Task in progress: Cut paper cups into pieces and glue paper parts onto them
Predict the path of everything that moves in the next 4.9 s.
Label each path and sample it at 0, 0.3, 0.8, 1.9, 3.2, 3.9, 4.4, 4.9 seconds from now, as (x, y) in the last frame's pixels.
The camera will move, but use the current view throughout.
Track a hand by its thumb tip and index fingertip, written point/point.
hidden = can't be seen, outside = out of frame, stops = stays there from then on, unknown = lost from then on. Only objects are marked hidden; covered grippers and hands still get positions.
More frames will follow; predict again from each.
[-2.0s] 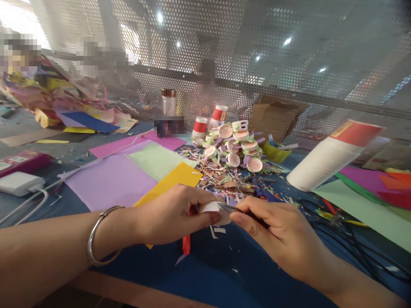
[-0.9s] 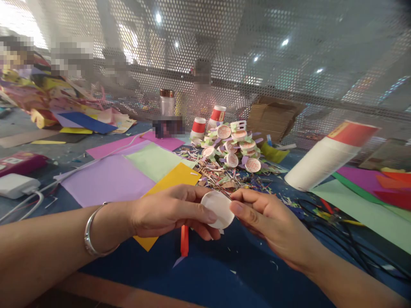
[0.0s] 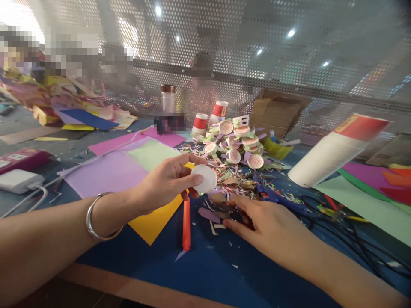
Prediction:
smaller white paper cup bottom: (204, 179) (203, 176) (209, 182) (217, 207) (200, 225) (195, 231) stops
larger white paper cup bottom: (205, 180) (203, 177) (209, 182) (226, 210) (225, 229) (232, 246) stops
dark-handled scissors: (236, 215) (234, 217) (255, 227) stops
small brown cardboard piece: (218, 198) (218, 198) (218, 198) (218, 198) (218, 198) (218, 198) (233, 191) (238, 197)
left hand: (209, 177)/(207, 167) (204, 174)/(208, 165) (210, 198)/(212, 170) (227, 240)/(236, 196) (205, 224)/(224, 210) (209, 199)/(209, 195) (227, 194)/(223, 192) (227, 201)/(230, 203)
right hand: (228, 219)/(224, 208) (227, 223)/(225, 210) (232, 210)/(233, 213) (232, 206)/(245, 228) (231, 215)/(237, 229) (234, 218)/(241, 225) (237, 210)/(243, 217) (240, 204)/(235, 199)

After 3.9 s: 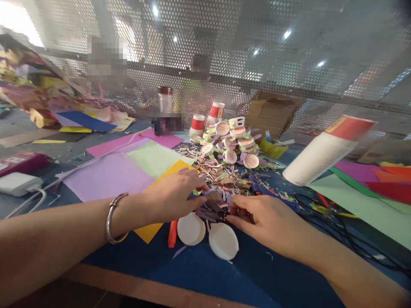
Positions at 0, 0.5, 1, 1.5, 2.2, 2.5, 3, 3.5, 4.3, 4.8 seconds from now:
small brown cardboard piece: (213, 197) (229, 190) (234, 196) (241, 192) (234, 238) (233, 233) (235, 245) (230, 242) stops
left hand: (206, 198)/(207, 195) (224, 193)/(220, 191) (224, 200)/(226, 202) (236, 196)/(229, 190) (215, 241)/(235, 241) (217, 233)/(237, 235) (230, 257)/(239, 245) (234, 267)/(228, 242) (221, 262)/(230, 236) (223, 259)/(229, 240)
right hand: (231, 217)/(237, 223) (234, 208)/(239, 215) (236, 203)/(232, 198) (235, 199)/(241, 212) (242, 190)/(243, 199) (247, 192)/(247, 199) (246, 193)/(247, 199) (249, 190)/(250, 199) (248, 193)/(249, 200) (244, 193)/(245, 200)

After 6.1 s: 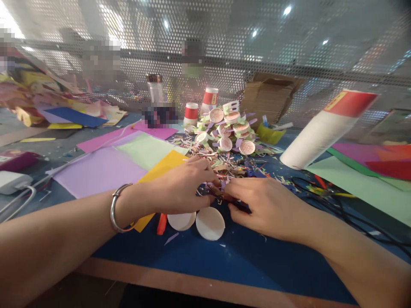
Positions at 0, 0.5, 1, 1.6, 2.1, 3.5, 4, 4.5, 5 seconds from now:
dark-handled scissors: (228, 198) (226, 183) (232, 167) (234, 161) (232, 168) (223, 169) (222, 168) (231, 165) (223, 166)
small brown cardboard piece: hidden (213, 165) (219, 169) (220, 171) (217, 165) stops
left hand: (210, 196)/(218, 189) (213, 163)/(217, 168) (221, 178)/(220, 175) (227, 178)/(224, 175) (218, 163)/(220, 171) (221, 164)/(219, 171) (223, 165)/(222, 173) (218, 158)/(217, 168) (218, 164)/(220, 171)
right hand: (233, 204)/(232, 207) (236, 189)/(240, 193) (223, 176)/(230, 177) (222, 171)/(231, 178) (239, 156)/(239, 184) (229, 166)/(235, 186) (231, 168)/(232, 186) (237, 158)/(238, 177) (228, 167)/(228, 183)

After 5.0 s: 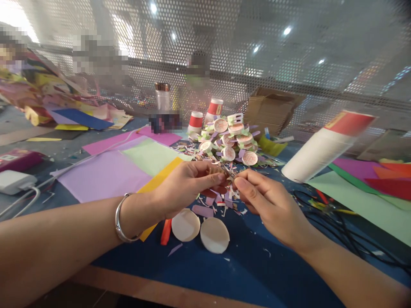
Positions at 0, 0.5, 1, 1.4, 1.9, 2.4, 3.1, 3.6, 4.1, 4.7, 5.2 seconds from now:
dark-handled scissors: (234, 180) (234, 179) (236, 177) (236, 179) (240, 180) (235, 178) (234, 181) (235, 179) (235, 181) (236, 181) (243, 179)
small brown cardboard piece: (224, 176) (219, 173) (219, 167) (223, 176) (219, 172) (219, 171) (222, 177) (225, 174) (225, 175) stops
left hand: (226, 175)/(227, 182) (228, 173)/(221, 180) (226, 169)/(228, 177) (233, 180)/(230, 194) (228, 176)/(223, 181) (227, 171)/(222, 182) (231, 182)/(231, 192) (230, 175)/(227, 191) (231, 177)/(227, 191) stops
right hand: (236, 180)/(235, 195) (239, 178)/(241, 197) (240, 177)/(242, 194) (240, 178)/(240, 194) (244, 175)/(246, 192) (239, 178)/(241, 194) (237, 183)/(240, 198) (238, 180)/(241, 196) (240, 181)/(243, 200) (240, 181)/(242, 199) (247, 172)/(249, 190)

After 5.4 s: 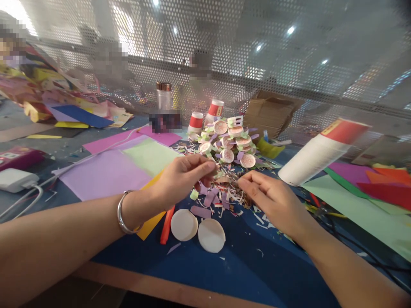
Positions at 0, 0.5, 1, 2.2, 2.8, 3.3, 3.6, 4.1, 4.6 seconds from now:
dark-handled scissors: (243, 193) (236, 216) (236, 221) stops
small brown cardboard piece: (212, 169) (202, 161) (206, 167) (198, 158) (206, 166) (208, 165) (209, 167) (210, 169) (210, 172)
blue hot glue gun: hidden (263, 192) (263, 192) (263, 192) (261, 191) (267, 165) (257, 174) (256, 181) (256, 176)
left hand: (217, 165)/(214, 177) (206, 154)/(198, 170) (213, 169)/(201, 181) (199, 148)/(197, 158) (205, 162)/(208, 167) (209, 167)/(204, 165) (212, 170)/(204, 168) (213, 172)/(204, 171) (213, 174)/(204, 172)
right hand: (238, 180)/(244, 195) (230, 220)/(236, 225) (231, 225)/(236, 227) (265, 187)/(262, 192) (274, 200)/(261, 190) (264, 182)/(266, 184) (256, 193)/(254, 196) (259, 195)/(256, 207) (259, 191)/(259, 205)

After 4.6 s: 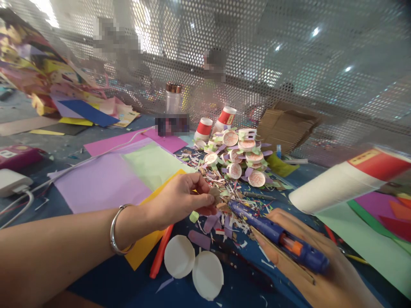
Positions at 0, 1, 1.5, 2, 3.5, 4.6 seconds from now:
small brown cardboard piece: (215, 195) (215, 196) (215, 196) (212, 184) (199, 190) (200, 202)
blue hot glue gun: (277, 234) (275, 236) (275, 236) (293, 219) hidden hidden
small purple paper piece: hidden hidden hidden (208, 212) (208, 212) (215, 200)
left hand: (218, 198)/(208, 195) (220, 203)/(211, 198) (219, 203)/(211, 199) (212, 184)/(207, 189) (201, 187)/(195, 190) (204, 204)/(193, 203)
right hand: (271, 231)/(270, 248) (266, 238)/(259, 239) (268, 239)/(267, 249) (274, 220)/(278, 222) (212, 208)/(210, 203) (219, 196)/(224, 198)

